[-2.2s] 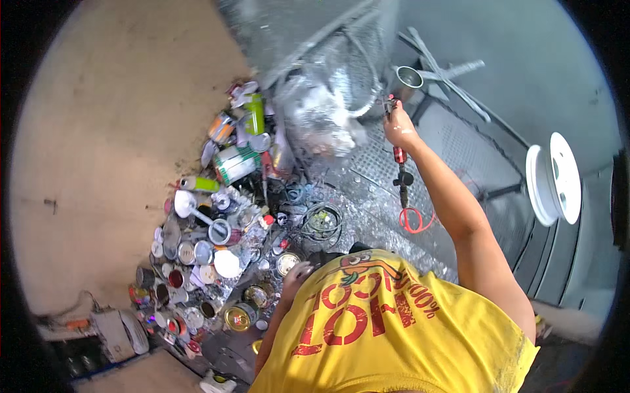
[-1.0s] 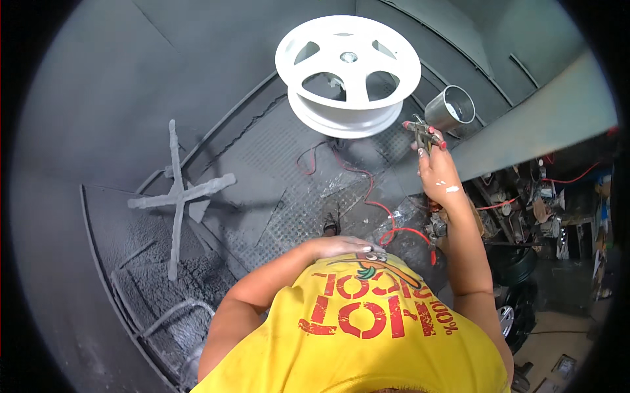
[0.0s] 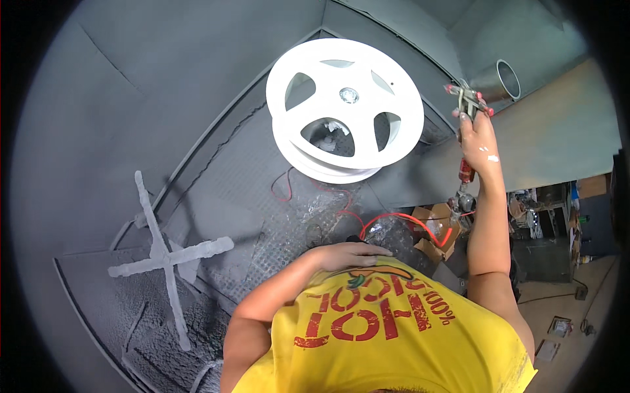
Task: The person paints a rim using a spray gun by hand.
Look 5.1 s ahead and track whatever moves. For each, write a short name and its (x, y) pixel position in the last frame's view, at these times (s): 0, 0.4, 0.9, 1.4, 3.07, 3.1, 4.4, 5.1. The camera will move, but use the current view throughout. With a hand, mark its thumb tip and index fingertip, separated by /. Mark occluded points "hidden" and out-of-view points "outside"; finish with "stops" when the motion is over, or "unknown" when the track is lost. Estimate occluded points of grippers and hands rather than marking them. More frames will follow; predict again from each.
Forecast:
metal spray gun with paint cup: (471, 100) (449, 165) (463, 158) (418, 192) (296, 188) (297, 187) (342, 157) (347, 156)
white five-spoke wheel rim: (345, 106) (345, 106) (345, 106) (345, 106) (345, 106) (345, 106) (359, 154) (340, 145)
left hand: (376, 266)/(389, 257) (344, 254)/(356, 253) (390, 232)/(392, 231) (422, 199)/(413, 172) (287, 173)/(278, 172) (287, 171)/(277, 170) (359, 212)/(353, 194) (334, 202)/(320, 181)
right hand: (463, 116)/(459, 114) (446, 183)/(441, 179) (457, 178)/(455, 161) (416, 207)/(412, 190) (303, 196)/(300, 188) (302, 195)/(300, 187) (344, 166)/(337, 160) (347, 164)/(343, 158)

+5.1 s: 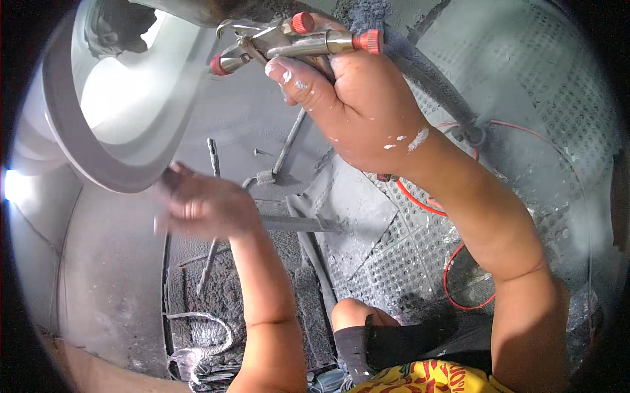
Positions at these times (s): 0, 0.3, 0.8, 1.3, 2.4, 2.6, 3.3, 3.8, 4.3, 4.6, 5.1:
metal spray gun with paint cup: (269, 46) (269, 41) (275, 23) (272, 23) (269, 26) (271, 18) (283, 27) (274, 52) (268, 57) (271, 59) (267, 63)
white five-spoke wheel rim: (108, 88) (111, 85) (115, 74) (115, 67) (108, 78) (114, 74) (115, 80) (103, 81) (111, 79) (109, 84) (107, 84)
left hand: (158, 227)/(147, 167) (167, 342)/(110, 232) (181, 355)/(114, 240) (190, 392)/(87, 266) (149, 298)/(125, 209) (157, 215)/(160, 145) (201, 381)/(107, 287) (187, 383)/(105, 277) (176, 360)/(112, 248) (155, 200)/(157, 156) (162, 194)/(162, 151)
right hand: (273, 81)/(273, 62) (279, 76)/(275, 49) (283, 59)/(276, 29) (278, 58)/(277, 35) (282, 59)/(271, 38) (284, 50)/(277, 36) (292, 55)/(282, 39) (284, 82)/(282, 64) (278, 84)/(278, 57) (279, 85)/(281, 55) (276, 89)/(275, 58)

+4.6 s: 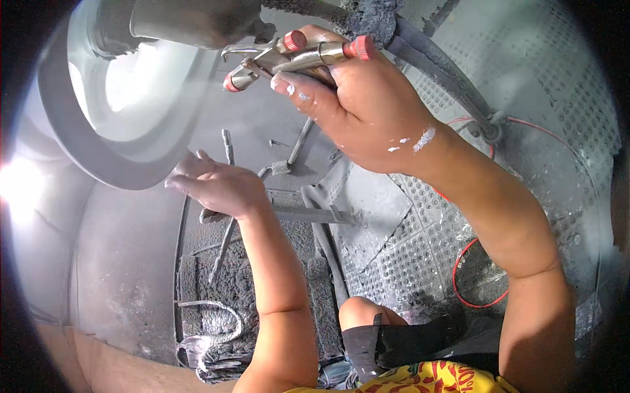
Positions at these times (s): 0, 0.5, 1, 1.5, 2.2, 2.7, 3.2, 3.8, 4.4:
metal spray gun with paint cup: (273, 60) (268, 64) (276, 34) (283, 30) (294, 68) (373, 61) hidden hidden hidden
white five-spoke wheel rim: (113, 86) (112, 87) (107, 81) (115, 83) (112, 88) (130, 68) outside outside outside
left hand: (163, 202)/(164, 157) (169, 196)/(169, 151) (171, 235)/(154, 173) (171, 287)/(135, 213) (193, 342)/(119, 251) (186, 203)/(177, 154) unknown
right hand: (282, 87)/(284, 55) (278, 91)/(277, 59) (286, 64)/(284, 41) (288, 65)/(295, 52) (294, 97)/(297, 83) (379, 99)/(371, 89) unknown

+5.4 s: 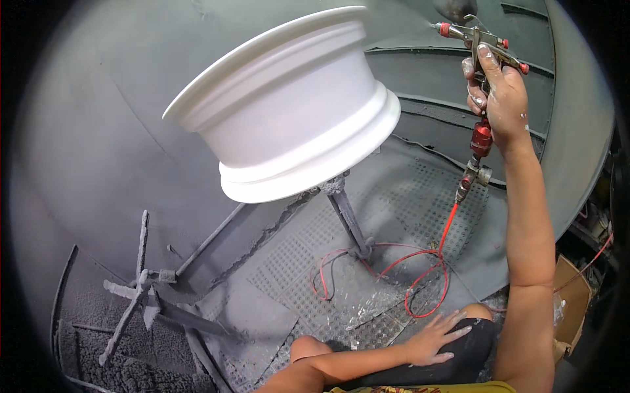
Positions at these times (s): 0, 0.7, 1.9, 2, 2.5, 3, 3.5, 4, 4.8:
metal spray gun with paint cup: (479, 41) (472, 47) (471, 107) (478, 135) (340, 221) (315, 321) (342, 328) (367, 243) (261, 45)
left hand: (450, 356)/(470, 325) (426, 338)/(427, 334) (365, 338)/(376, 320) outside (255, 201)/(252, 156) (249, 253)/(239, 236) (320, 300)/(282, 253) (320, 265)/(283, 255) (253, 272)/(255, 283)
right hand: (482, 47)/(469, 61) (476, 52)/(464, 61) (487, 109)/(476, 123) (487, 140)/(477, 153) (390, 275)/(360, 241) (364, 365)/(341, 338) (362, 366)/(362, 344) (404, 263)/(364, 240) (257, 43)/(257, 59)

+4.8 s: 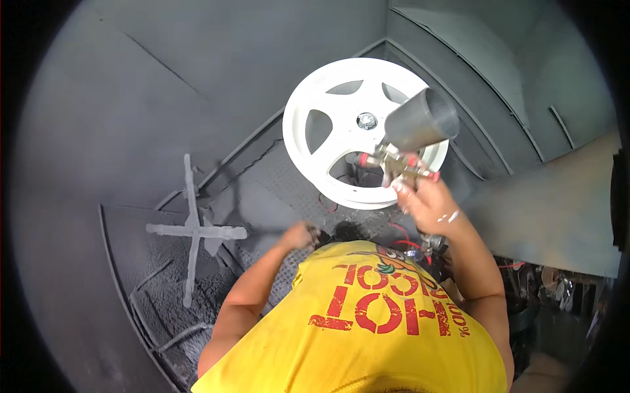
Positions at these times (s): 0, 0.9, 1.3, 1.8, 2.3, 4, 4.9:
metal spray gun with paint cup: (396, 160) (446, 213) (458, 182) (488, 153) (469, 139) (453, 148) (446, 146)
left hand: (318, 233)/(315, 236) (329, 188)/(336, 189) (343, 197)/(353, 204) (356, 199)/(368, 208) (339, 200)/(345, 205) (325, 195)/(340, 200) (323, 192)/(337, 197)
right hand: (399, 193)/(390, 188) (440, 233)/(439, 215) (451, 207)/(447, 201) (478, 169)/(482, 164) (464, 159)/(464, 168) (447, 167)/(451, 159) (440, 164)/(445, 154)

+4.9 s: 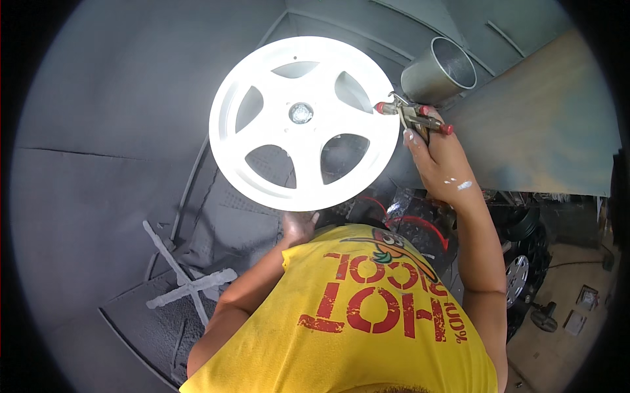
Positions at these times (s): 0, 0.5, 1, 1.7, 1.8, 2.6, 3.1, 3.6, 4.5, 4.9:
metal spray gun with paint cup: (411, 112) (424, 121) (438, 119) (421, 151) (415, 178) (424, 150) (395, 204) (433, 151) (440, 157) (406, 114)
left hand: (289, 197)/(305, 194) (240, 180)/(252, 171) (285, 197)/(295, 191) (260, 174)/(266, 168) (261, 176)/(265, 172) (275, 199)/(283, 192) (281, 196)/(287, 190) (288, 197)/(294, 192) (277, 194)/(283, 189) (287, 194)/(288, 189)
right hand: (412, 134)/(413, 119) (422, 140)/(422, 125) (436, 138)/(439, 125) (425, 172)/(418, 151) (420, 196)/(412, 175) (424, 171)/(421, 152) (404, 221)/(393, 202) (433, 173)/(430, 160) (444, 184)/(434, 166) (414, 137)/(404, 116)

